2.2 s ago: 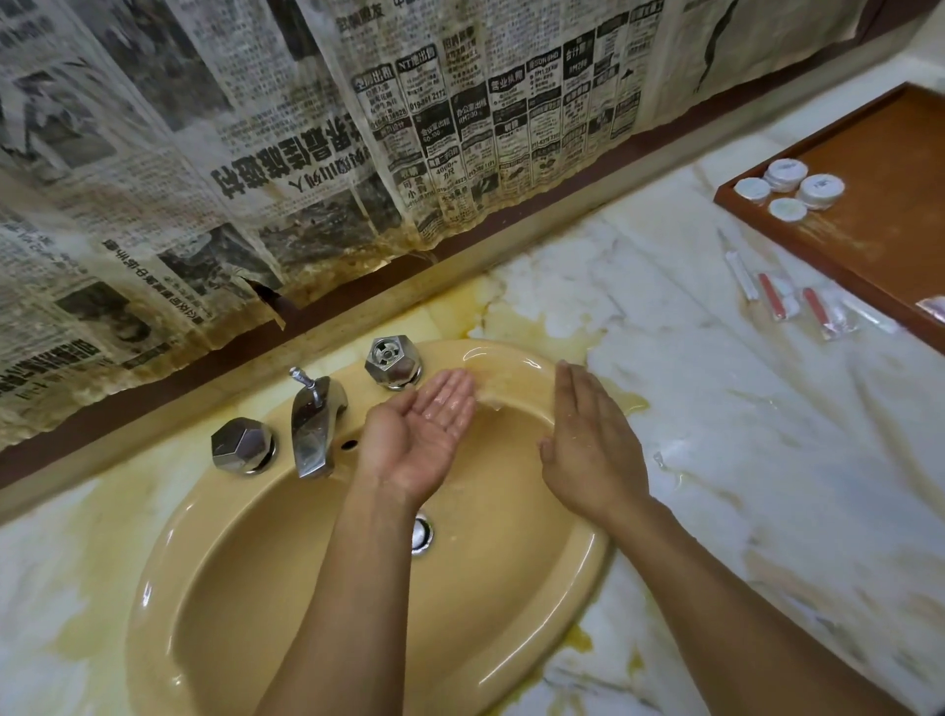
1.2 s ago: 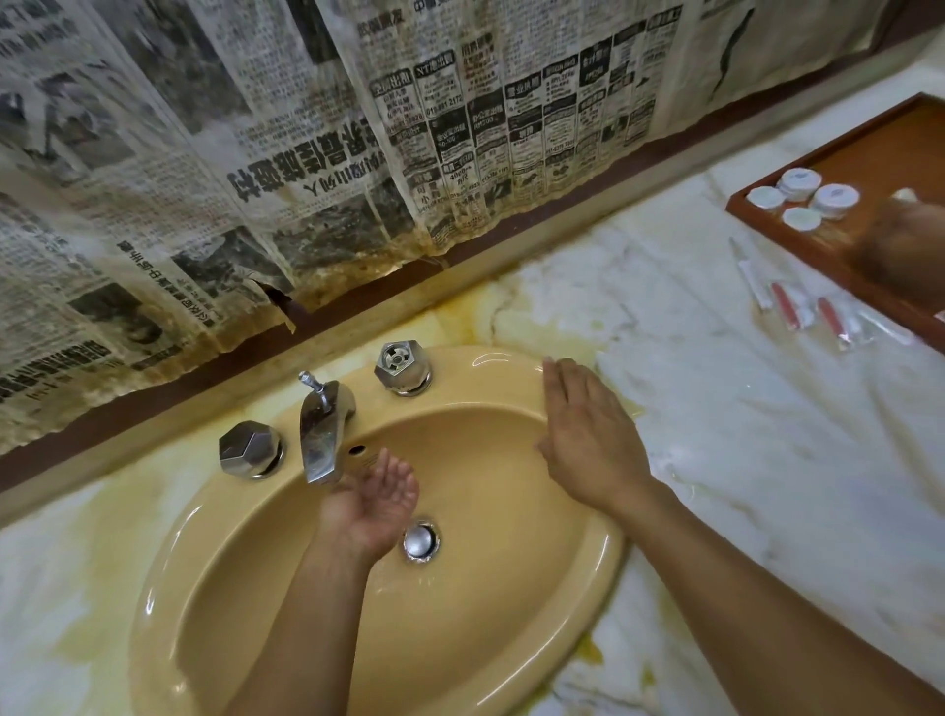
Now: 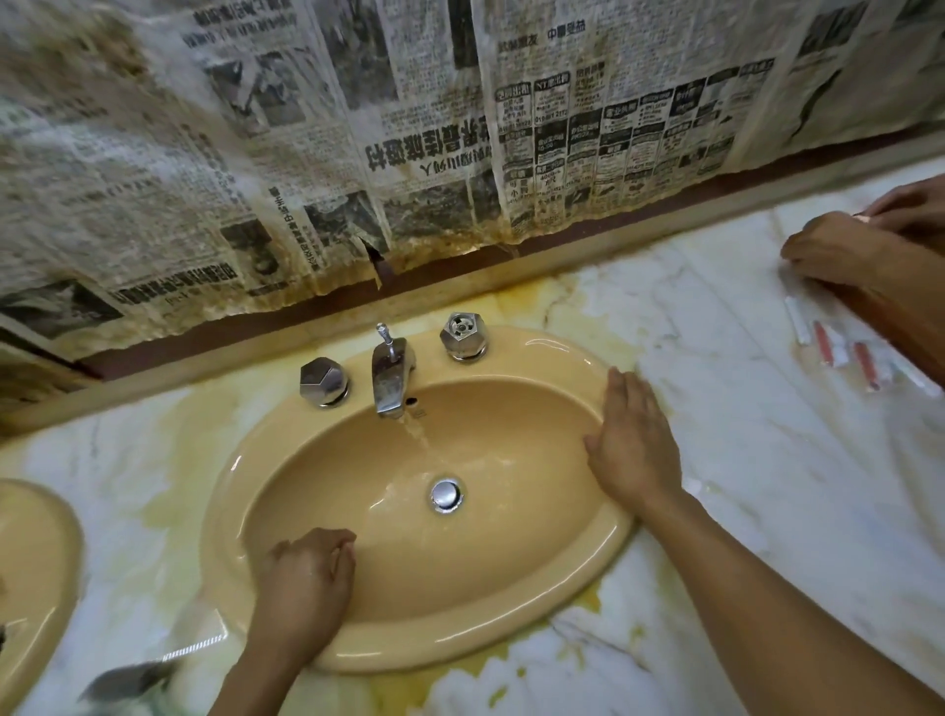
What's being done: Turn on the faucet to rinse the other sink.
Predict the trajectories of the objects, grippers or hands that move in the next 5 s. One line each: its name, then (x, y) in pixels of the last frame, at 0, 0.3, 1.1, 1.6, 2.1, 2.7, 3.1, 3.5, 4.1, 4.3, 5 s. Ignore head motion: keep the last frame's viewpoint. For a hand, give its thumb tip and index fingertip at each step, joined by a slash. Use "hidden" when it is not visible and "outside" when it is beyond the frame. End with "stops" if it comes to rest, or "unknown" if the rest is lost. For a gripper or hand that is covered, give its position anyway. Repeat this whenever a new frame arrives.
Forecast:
green-handled scrub brush: (151, 691) (151, 691) (151, 691) (151, 691) (151, 691) (181, 699) (176, 644) (338, 524) (403, 454) (393, 444) (392, 448)
left hand: (343, 546)/(350, 550) (337, 565)/(347, 576) (314, 582)/(308, 531) outside (107, 688)/(133, 678) (180, 653)/(142, 631) (197, 605)/(152, 561) (343, 502)/(327, 462) (404, 446)/(404, 428) (395, 468)/(392, 437) (384, 472)/(394, 447)
right hand: (588, 430)/(622, 369) (597, 478)/(604, 412) (435, 425)/(429, 364) (291, 577)/(287, 523) (269, 626)/(258, 577) (283, 617)/(274, 567) (263, 579)/(264, 537) (359, 475)/(351, 461) (413, 440)/(410, 424) (405, 453)/(397, 428) (413, 419)/(420, 403)

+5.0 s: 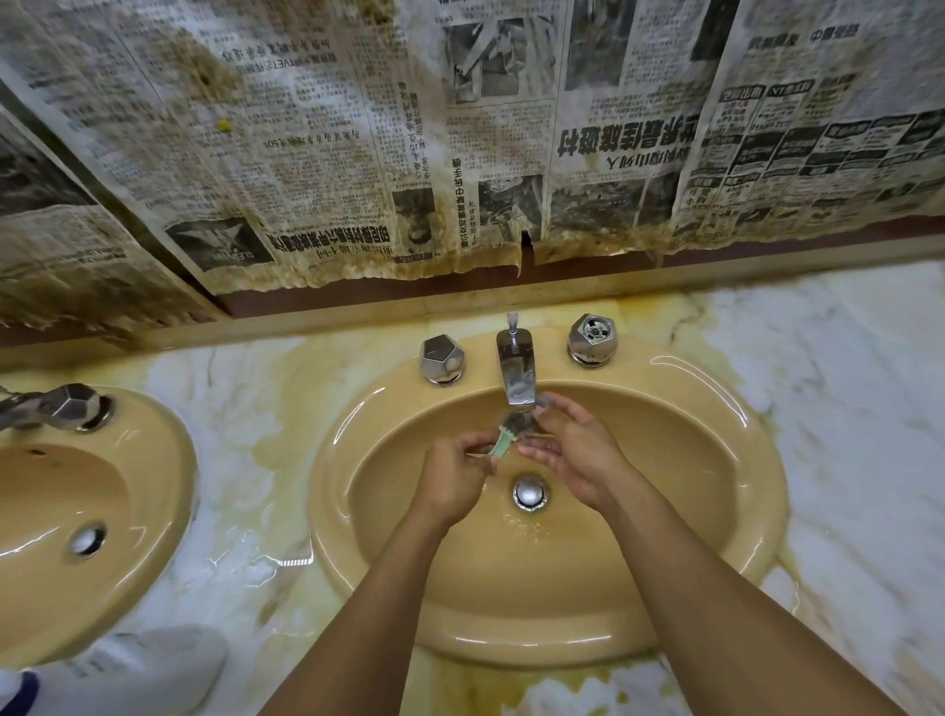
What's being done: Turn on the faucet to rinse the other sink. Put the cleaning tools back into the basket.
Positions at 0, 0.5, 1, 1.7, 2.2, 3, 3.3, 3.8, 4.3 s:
green-handled scrub brush: (505, 440) (503, 458) (322, 519) (279, 607) stops
left hand: (489, 461)/(502, 439) (497, 470)/(506, 449) (308, 555)/(313, 529) (336, 604)/(315, 562) (442, 598)/(428, 590) (441, 592)/(431, 585) (440, 590)/(434, 580) outside/(343, 671) outside
right hand: (530, 415)/(535, 399) (537, 429)/(532, 399) (423, 494)/(417, 461) (471, 527)/(471, 474) (594, 382)/(564, 336) (584, 364)/(573, 324) (579, 377)/(575, 342) (460, 671)/(481, 562) outside/(290, 667)

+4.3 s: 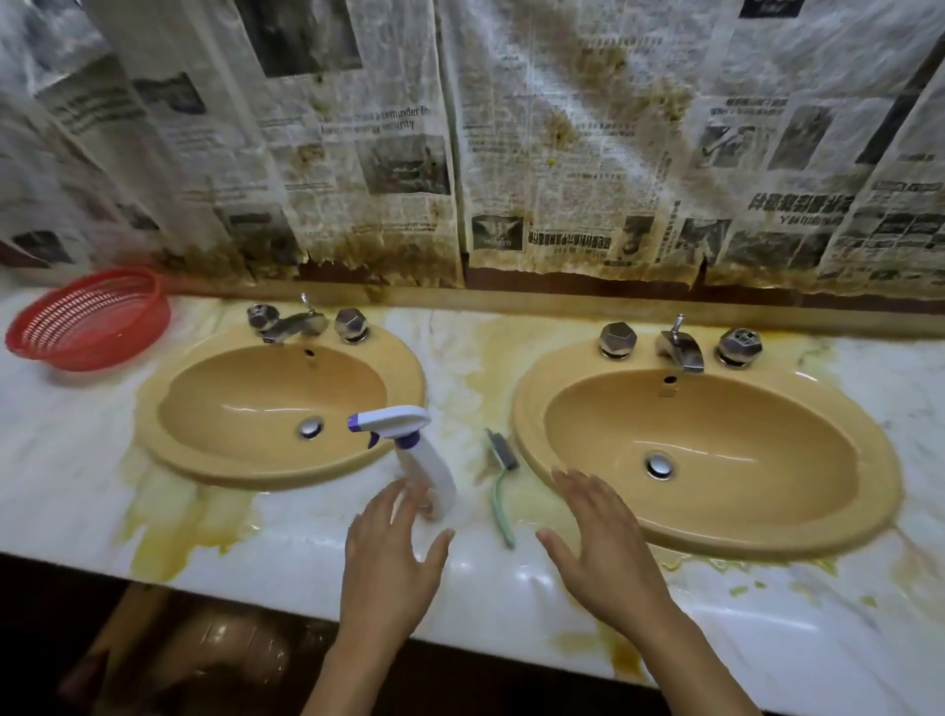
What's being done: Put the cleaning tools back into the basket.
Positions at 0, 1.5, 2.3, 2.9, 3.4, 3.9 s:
green-handled scrub brush: (501, 480) (272, 467) (155, 335) (74, 278) (85, 284) (90, 303)
white spray bottle with purple nozzle: (418, 461) (119, 454) (23, 318) (3, 273) (56, 304) (59, 299)
left hand: (449, 530)/(426, 490) (144, 481)/(128, 454) (50, 333)/(29, 311) (26, 285)/(5, 267) (69, 315)/(59, 299) (72, 310)/(61, 290)
right hand: (544, 526)/(557, 467) (290, 493)/(290, 455) (161, 345)/(178, 333) (77, 283)/(100, 277) (86, 287)/(106, 290) (89, 295)/(111, 292)

